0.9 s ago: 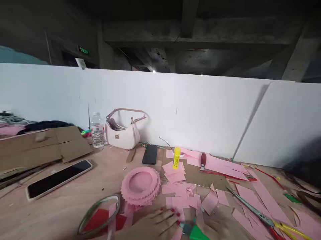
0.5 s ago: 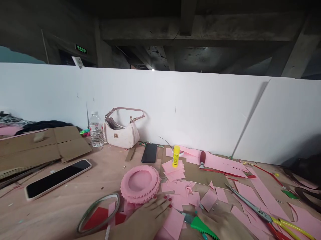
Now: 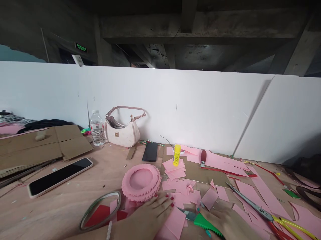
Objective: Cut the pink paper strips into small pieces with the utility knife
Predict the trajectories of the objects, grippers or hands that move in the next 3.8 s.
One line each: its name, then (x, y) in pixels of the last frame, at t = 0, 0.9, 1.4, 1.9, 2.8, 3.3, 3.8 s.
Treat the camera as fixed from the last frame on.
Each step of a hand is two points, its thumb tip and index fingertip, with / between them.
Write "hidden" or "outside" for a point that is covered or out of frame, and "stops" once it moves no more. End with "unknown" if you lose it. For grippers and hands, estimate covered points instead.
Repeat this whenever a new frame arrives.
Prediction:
green utility knife: (202, 222) (201, 220) (202, 220) (200, 219) (196, 219) stops
left hand: (167, 239)/(176, 205) outside/(175, 205) outside/(177, 207) outside/(178, 207) outside/(173, 206) (162, 226)/(175, 207) (164, 237)/(174, 209)

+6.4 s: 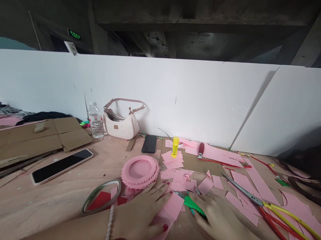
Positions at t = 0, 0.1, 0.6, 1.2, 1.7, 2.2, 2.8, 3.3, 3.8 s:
green utility knife: (191, 203) (190, 203) (195, 202) (191, 200) (186, 196) (186, 195) (192, 186) (196, 181) (194, 184)
right hand: (198, 208)/(187, 197) (199, 209)/(189, 199) (206, 209)/(193, 200) (197, 206)/(189, 196) (192, 202)/(185, 192) (193, 200)/(187, 197) (200, 193)/(192, 183) (202, 188)/(192, 179) (201, 190)/(190, 181)

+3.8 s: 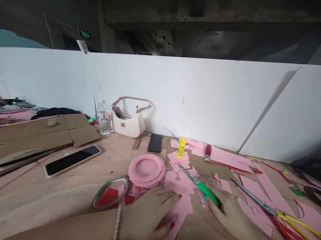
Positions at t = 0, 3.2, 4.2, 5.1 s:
green utility knife: (202, 187) hidden hidden (209, 211)
left hand: (168, 229)/(184, 200) (169, 225)/(183, 198) (172, 238)/(184, 197) outside/(183, 197)

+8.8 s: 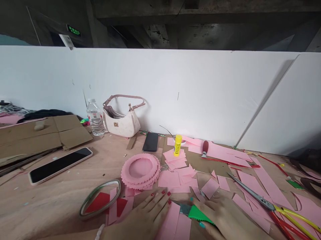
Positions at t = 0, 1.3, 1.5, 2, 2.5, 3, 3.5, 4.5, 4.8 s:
green utility knife: (195, 213) (191, 209) (191, 208) (197, 208) (191, 209) (194, 208) (192, 208) stops
left hand: (156, 220)/(176, 202) (154, 222)/(172, 203) (154, 225)/(170, 202) (157, 215)/(167, 200) (157, 218)/(167, 202) (157, 216)/(166, 201) (156, 218)/(165, 201) (157, 222)/(170, 202) (160, 226)/(166, 203)
right hand: (205, 219)/(189, 198) (200, 216)/(185, 200) (199, 214)/(186, 202) (206, 214)/(191, 195) (202, 215)/(185, 197) (204, 213)/(187, 195) (200, 213)/(186, 194) stops

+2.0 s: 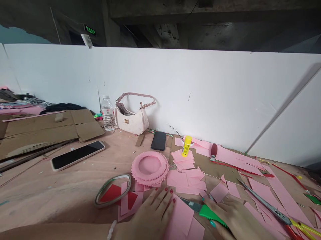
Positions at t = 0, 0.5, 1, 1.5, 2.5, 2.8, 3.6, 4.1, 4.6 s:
green utility knife: (206, 212) (200, 212) (203, 211) (201, 211) (198, 210) (199, 210) (204, 205) (205, 206) (208, 195)
wide pink paper strip: (180, 219) (179, 220) (179, 220) (179, 220) (179, 220) (178, 222) (176, 224) (172, 227) (172, 227)
left hand: (165, 214)/(174, 200) (165, 216)/(174, 202) (165, 215)/(173, 201) (164, 216)/(173, 201) (165, 221)/(178, 203) (169, 225)/(175, 203) (177, 233)/(178, 197) (172, 194)/(176, 185) (177, 192)/(176, 185)
right hand: (215, 219)/(200, 198) (211, 219)/(194, 199) (213, 218)/(196, 197) (209, 217)/(194, 196) (206, 220)/(193, 202) (207, 219)/(197, 198) (214, 214)/(203, 196) (216, 214)/(203, 196) (215, 203)/(210, 195)

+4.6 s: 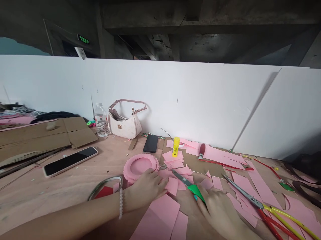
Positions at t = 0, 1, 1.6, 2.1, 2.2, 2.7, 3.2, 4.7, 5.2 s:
green utility knife: (194, 189) (192, 205) (193, 210) (193, 210) (192, 210) (192, 206) (198, 206) stops
wide pink paper strip: (158, 219) (165, 209) (163, 224) (170, 223) (170, 223) (171, 220) stops
small pink paper piece: (172, 186) (168, 178) stops
left hand: (166, 188)/(165, 182) (161, 176)/(165, 178) (165, 205)/(173, 210) (170, 233)/(179, 205) (169, 229)/(180, 206) (171, 229)/(173, 199) (170, 233)/(171, 197) (174, 233)/(173, 200) (173, 236)/(174, 201)
right hand: (199, 195)/(196, 189) (202, 209)/(189, 197) (204, 215)/(193, 209) (202, 215)/(192, 207) (202, 215)/(191, 207) (201, 211)/(188, 197) (209, 211)/(194, 199) (204, 207)/(191, 192) (206, 207)/(191, 193)

